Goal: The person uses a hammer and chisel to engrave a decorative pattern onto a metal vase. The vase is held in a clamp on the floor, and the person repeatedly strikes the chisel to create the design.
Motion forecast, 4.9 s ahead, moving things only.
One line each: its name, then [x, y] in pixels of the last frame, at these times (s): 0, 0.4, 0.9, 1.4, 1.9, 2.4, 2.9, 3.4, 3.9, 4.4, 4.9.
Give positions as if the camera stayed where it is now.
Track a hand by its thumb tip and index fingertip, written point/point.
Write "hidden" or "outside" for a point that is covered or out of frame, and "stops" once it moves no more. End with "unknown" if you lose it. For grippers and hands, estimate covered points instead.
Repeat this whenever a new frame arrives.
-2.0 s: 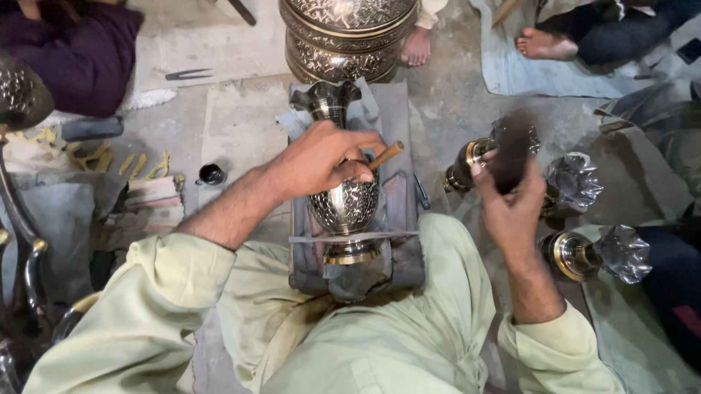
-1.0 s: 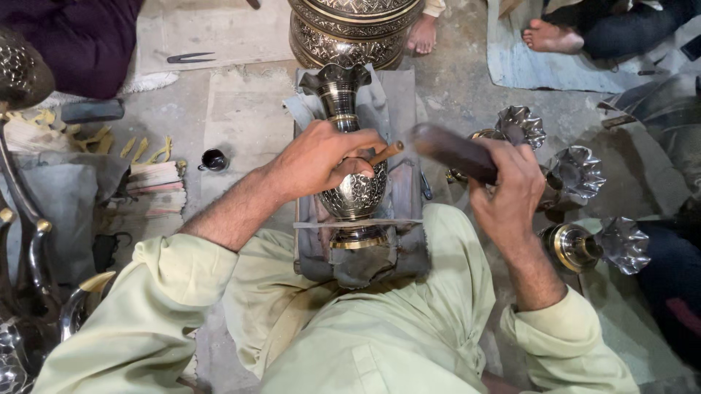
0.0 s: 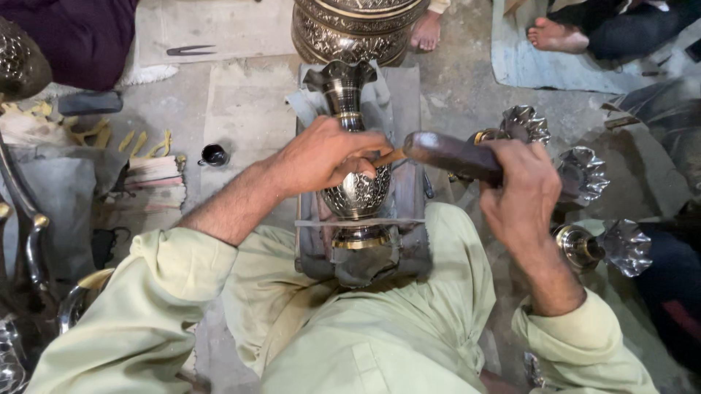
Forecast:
small chisel with orange-brown handle: [382, 161] [385, 157] [359, 123] [342, 123] [399, 154] [409, 168] [410, 173] [409, 178] [410, 177] [405, 176] [413, 176]
dark wooden mallet stick: [471, 160] [529, 146] [462, 172] [394, 223] [421, 231] [440, 228] [458, 202] [500, 204] [459, 205] [485, 203] [484, 207]
left hand: [374, 173]/[384, 152] [378, 169]/[386, 144] [361, 145]/[364, 119] [347, 146]/[347, 123] [394, 175]/[406, 143] [395, 183]/[412, 158] [397, 188]/[414, 164] [396, 191]/[417, 167] [390, 193]/[411, 170] [390, 190]/[409, 167] [398, 187]/[417, 164]
right hand: [479, 163]/[493, 139] [487, 156]/[504, 136] [443, 207]/[456, 187] [389, 241]/[402, 230] [391, 239]/[402, 221] [427, 242]/[429, 216] [452, 225]/[475, 200] [459, 221]/[483, 202] [458, 230]/[480, 210] [462, 228]/[486, 211] [466, 225]/[499, 204]

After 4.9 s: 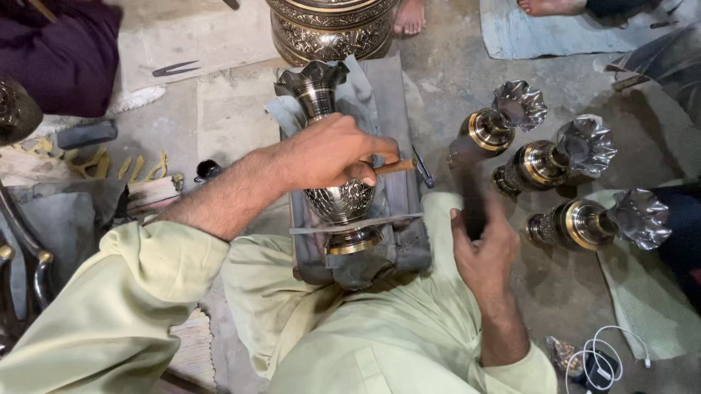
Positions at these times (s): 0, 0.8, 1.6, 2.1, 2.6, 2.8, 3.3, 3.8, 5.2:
small chisel with orange-brown handle: [390, 169] [370, 164] [364, 166] [370, 166] [369, 171] [369, 163] [353, 153] [350, 163] [349, 169]
dark wooden mallet stick: [471, 192] [445, 184] [438, 163] [457, 158] [499, 163] [448, 169] [475, 187] [471, 148] [476, 142]
left hand: [376, 182]/[393, 156] [356, 180]/[367, 153] [357, 180]/[366, 156] [362, 179]/[370, 158] [354, 182]/[366, 160] [358, 176]/[368, 151] [352, 166]/[358, 141] [328, 176]/[346, 153] [314, 175]/[344, 160]
right hand: [455, 212]/[486, 186] [432, 214]/[442, 199] [451, 176]/[463, 150] [462, 182]/[474, 158] [462, 181]/[476, 156] [467, 188]/[470, 160] [474, 201]/[464, 168] [452, 164]/[459, 145] [453, 152]/[464, 126]

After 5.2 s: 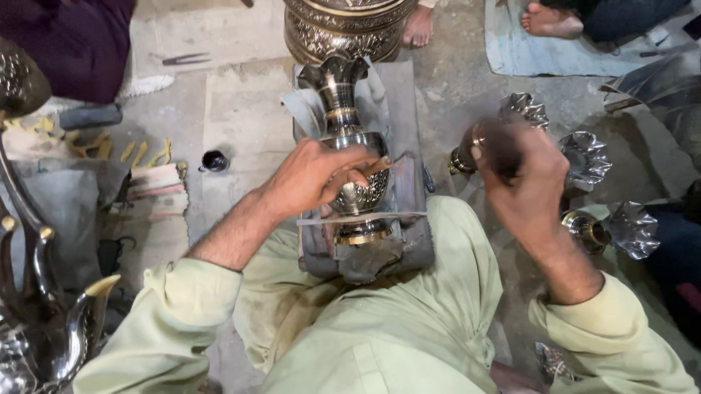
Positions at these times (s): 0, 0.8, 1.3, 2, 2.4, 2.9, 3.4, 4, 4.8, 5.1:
small chisel with orange-brown handle: [373, 169] [376, 162] [364, 165] [362, 166] [364, 169] [364, 171] [361, 171] [362, 164] [335, 205] [349, 211]
dark wooden mallet stick: [501, 151] [469, 148] [456, 149] [456, 128] [457, 132] [487, 130] [496, 143] [467, 129] [400, 219] [401, 209]
left hand: [338, 172]/[370, 160] [346, 167]/[376, 149] [353, 183]/[364, 155] [337, 179]/[359, 157] [338, 179]/[362, 158] [342, 178]/[360, 161] [340, 174]/[359, 160] [343, 175]/[362, 149] [351, 219]/[343, 206] [365, 226]/[356, 211]
right hand: [477, 160]/[490, 136] [492, 160]/[493, 134] [458, 176]/[472, 159] [482, 146]/[472, 118] [478, 142]/[477, 120] [469, 147]/[482, 117] [489, 155]/[483, 134] [493, 153]/[483, 123] [390, 244]/[409, 226] [394, 235]/[402, 221]

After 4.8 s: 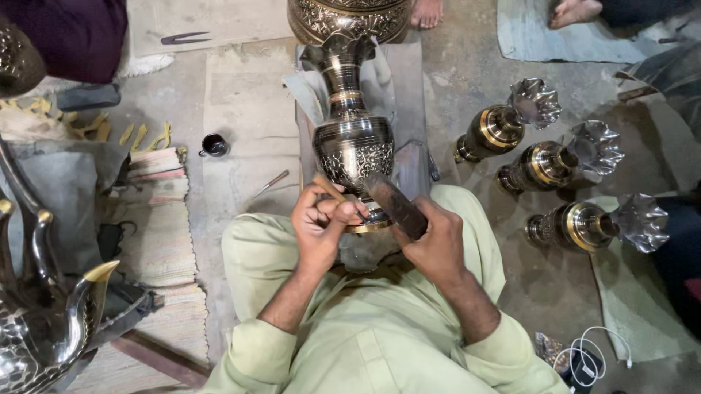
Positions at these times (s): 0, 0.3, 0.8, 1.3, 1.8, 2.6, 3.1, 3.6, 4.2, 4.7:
small chisel with orange-brown handle: [333, 192] [347, 198] [353, 199] [355, 165] [360, 166] [357, 164] [361, 166] [362, 168] [347, 172] [335, 183]
dark wooden mallet stick: [399, 208] [400, 198] [397, 187] [451, 184] [463, 121] [470, 114] [466, 113] [455, 86] [486, 108] [430, 108]
left hand: [349, 206]/[341, 194] [363, 213]/[354, 199] [368, 208]/[357, 194] [361, 180]/[352, 154] [361, 180]/[360, 155] [357, 181]/[352, 156] [353, 181]/[353, 154] [349, 186]/[354, 156] [354, 180]/[346, 162] [352, 186]/[334, 172]
right hand: [388, 232]/[407, 215] [392, 224]/[400, 210] [392, 225]/[400, 212] [441, 202]/[428, 182] [464, 140]/[473, 125] [471, 118]/[470, 100] [470, 114]/[471, 97] [473, 120]/[473, 98] [489, 126]/[473, 106] [447, 112]/[445, 98]

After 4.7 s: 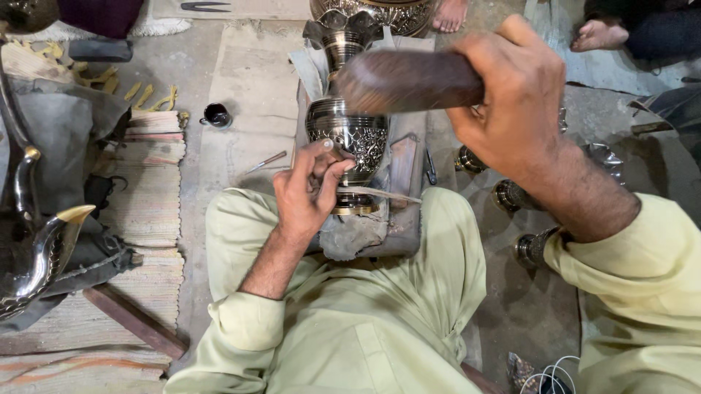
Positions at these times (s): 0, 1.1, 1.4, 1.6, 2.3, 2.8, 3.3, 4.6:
small chisel with orange-brown handle: [325, 154] [327, 160] [330, 156] [332, 156] [321, 163] [383, 145] [386, 149] [387, 150]
dark wooden mallet stick: [433, 81] [447, 75] [411, 72] [412, 69] [457, 74] [442, 122] [478, 123] [470, 132]
left hand: [342, 161]/[326, 142] [336, 164]/[328, 156] [336, 167]/[328, 147] [340, 167]/[330, 147] [337, 164]/[322, 148] [374, 162]/[380, 134] [377, 162]/[382, 137] [375, 163]/[382, 141]
right hand: [450, 89]/[450, 71] [445, 79]/[439, 62] [445, 85]/[437, 61] [446, 86]/[440, 67] [457, 85]/[448, 64] [457, 149]/[467, 130] [495, 139]/[493, 121] [483, 138]/[498, 125]

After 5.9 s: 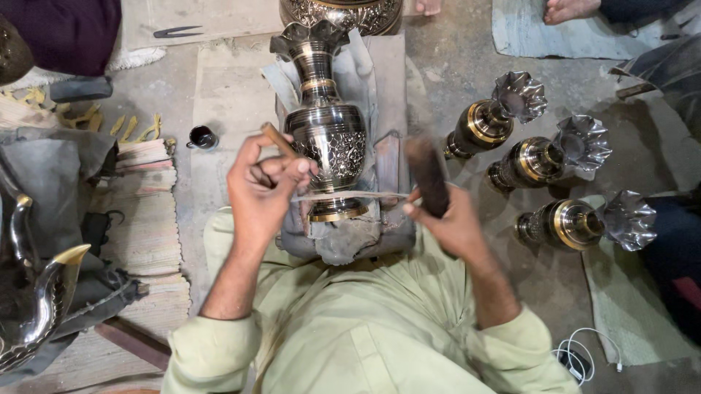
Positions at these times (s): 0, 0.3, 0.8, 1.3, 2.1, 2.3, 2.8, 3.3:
small chisel with orange-brown handle: [284, 146] [305, 161] [305, 156] [333, 151] [327, 154] [324, 155] [337, 155] [341, 154]
dark wooden mallet stick: [428, 177] [369, 214] [367, 209] [445, 132] [464, 108] [459, 115] [437, 106] [466, 80]
left hand: [303, 162]/[287, 139] [327, 172]/[312, 160] [316, 166]/[298, 145] [331, 167]/[330, 145] [327, 168]/[330, 153] [324, 168]/[328, 152] [322, 168]/[331, 142] [326, 165]/[334, 147]
right hand: [404, 208]/[412, 198] [370, 222]/[373, 205] [378, 228]/[385, 208] [451, 149]/[458, 123] [458, 116]/[443, 84] [454, 127]/[436, 94] [459, 120]/[447, 85] [459, 121]/[455, 87]

